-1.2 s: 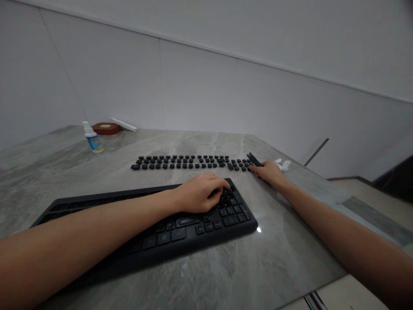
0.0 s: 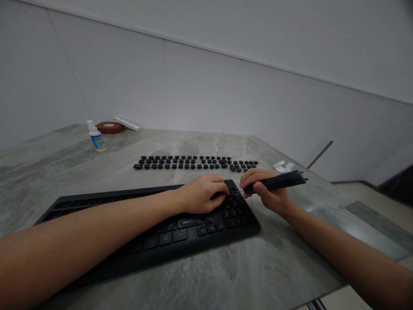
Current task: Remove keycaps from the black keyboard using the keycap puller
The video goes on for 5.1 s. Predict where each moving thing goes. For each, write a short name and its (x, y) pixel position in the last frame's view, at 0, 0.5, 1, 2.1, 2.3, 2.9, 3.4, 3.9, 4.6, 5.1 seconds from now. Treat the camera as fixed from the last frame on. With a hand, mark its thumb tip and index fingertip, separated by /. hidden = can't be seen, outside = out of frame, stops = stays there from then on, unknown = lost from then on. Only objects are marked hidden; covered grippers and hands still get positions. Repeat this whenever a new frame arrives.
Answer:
black keycap puller: (274, 183) (274, 189) (276, 192) (279, 207) (275, 204) (250, 207) (249, 201) (247, 206) (243, 194) (241, 195)
left hand: (225, 197)/(229, 199) (224, 197)/(228, 200) (223, 198)/(228, 201) (220, 203)/(233, 211) (220, 203)/(233, 209) (219, 201)/(231, 206) (219, 200)/(228, 204) (218, 201)/(233, 204) (220, 201)/(230, 204) (220, 201)/(226, 203)
right hand: (253, 184)/(241, 189) (254, 196)/(243, 200) (256, 203)/(244, 205) (256, 223)/(247, 214) (252, 213)/(245, 208) (241, 206)/(241, 209) (243, 206)/(254, 209) (247, 208)/(238, 206) (239, 206)/(243, 207) (241, 207)/(244, 208)

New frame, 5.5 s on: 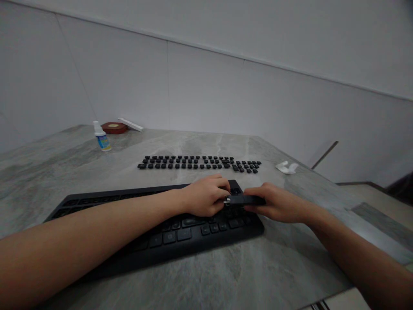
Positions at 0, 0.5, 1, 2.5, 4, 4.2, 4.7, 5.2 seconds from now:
black keycap puller: (245, 201) (250, 181) (250, 173) (265, 179) (288, 191) (258, 207) (258, 185) (275, 161)
left hand: (223, 202)/(226, 206) (225, 201)/(239, 203) (233, 213)/(243, 206) (234, 213)/(247, 208) (223, 194)/(232, 193) stops
right hand: (247, 209)/(251, 211) (240, 192)/(246, 200) (240, 183)/(252, 193) (247, 194)/(256, 199) (262, 178)/(262, 186) (247, 200)/(239, 197) (251, 186)/(248, 185) (268, 169)/(267, 170)

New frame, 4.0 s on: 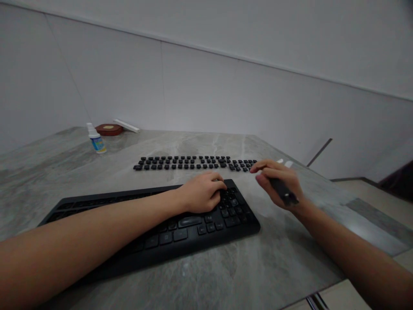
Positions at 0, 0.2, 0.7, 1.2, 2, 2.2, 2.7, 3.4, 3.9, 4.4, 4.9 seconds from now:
black keycap puller: (281, 189) (253, 206) (253, 183) (271, 160) (260, 161) (260, 160) (260, 160) (278, 160) (271, 194) (258, 202) (260, 221)
black keycap: hidden hidden hidden (265, 171) (257, 169) stops
left hand: (219, 193)/(228, 192) (220, 194)/(228, 192) (220, 195)/(228, 192) (219, 194)/(228, 191) (220, 194)/(228, 192) (220, 194)/(228, 192) (220, 194)/(228, 192) (221, 195)/(228, 192) (226, 201)/(236, 203) stops
right hand: (256, 177)/(256, 184) (243, 199)/(235, 196) (246, 185)/(243, 184) (264, 168)/(263, 169) (255, 167)/(259, 172) (255, 167)/(259, 172) (256, 167)/(259, 171) (263, 150)/(250, 164) (242, 192)/(246, 198) (251, 199)/(247, 203) (249, 203)/(249, 206)

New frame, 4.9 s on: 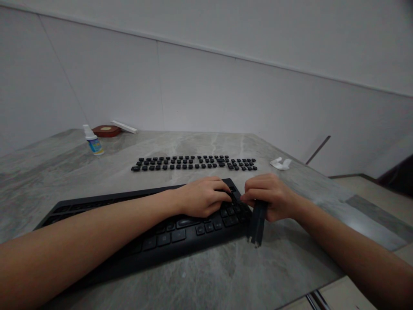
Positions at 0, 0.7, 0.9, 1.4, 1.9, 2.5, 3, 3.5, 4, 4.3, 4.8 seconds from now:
black keycap puller: (258, 220) (256, 231) (258, 232) (247, 207) (253, 213) (260, 232) (268, 240) (258, 226) (251, 201) (251, 183) (252, 199)
right hand: (248, 202)/(247, 205) (247, 214)/(247, 211) (246, 212)/(248, 212) (241, 193)/(239, 196) (248, 197)/(241, 197) (248, 212)/(251, 213) (249, 218)/(248, 215) (251, 208)/(255, 209) (250, 202)/(247, 202) (239, 194)/(240, 191) (245, 191)/(241, 194)

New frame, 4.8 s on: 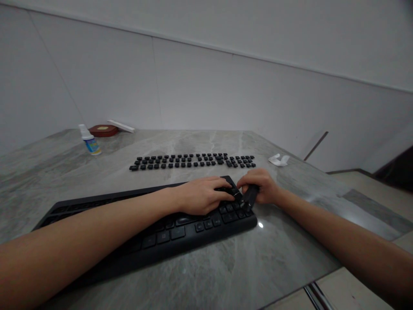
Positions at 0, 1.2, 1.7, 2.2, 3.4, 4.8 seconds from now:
black keycap puller: (250, 195) (249, 208) (251, 214) (253, 199) (252, 171) (266, 163)
left hand: (220, 201)/(235, 201) (222, 201)/(236, 203) (222, 201)/(235, 202) (222, 201)/(236, 203) (240, 203)/(236, 206) (241, 197)/(248, 199)
right hand: (243, 188)/(240, 191) (255, 194)/(247, 199) (254, 194)/(247, 198) (237, 184)/(241, 187) (230, 179)/(227, 179) (237, 169)/(232, 170)

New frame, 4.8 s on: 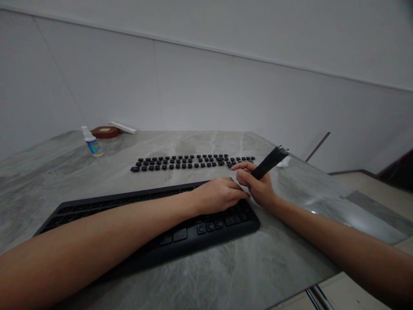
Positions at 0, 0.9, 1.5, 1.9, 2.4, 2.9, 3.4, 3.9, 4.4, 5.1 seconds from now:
black keycap puller: (267, 164) (248, 160) (278, 150) (267, 155) (265, 155) (263, 152) (260, 155) (265, 151) (259, 155) (263, 153)
black keycap: hidden (235, 179) (262, 156) (259, 164) stops
left hand: (241, 198)/(249, 200) (234, 178)/(241, 176) (231, 183)/(242, 183) (230, 184)/(242, 183) (229, 184)/(241, 183) (226, 184)/(241, 182) (227, 184)/(242, 183) (227, 185)/(241, 183) (228, 185)/(238, 186) (230, 193)/(238, 195)
right hand: (238, 171)/(232, 171) (236, 171)/(237, 180) (261, 157)/(263, 159) (259, 163)/(263, 167) (257, 162)/(263, 169) (257, 160)/(260, 161) (256, 164)/(257, 164) (260, 160)/(260, 160) (256, 164)/(254, 164) (259, 161)/(257, 160)

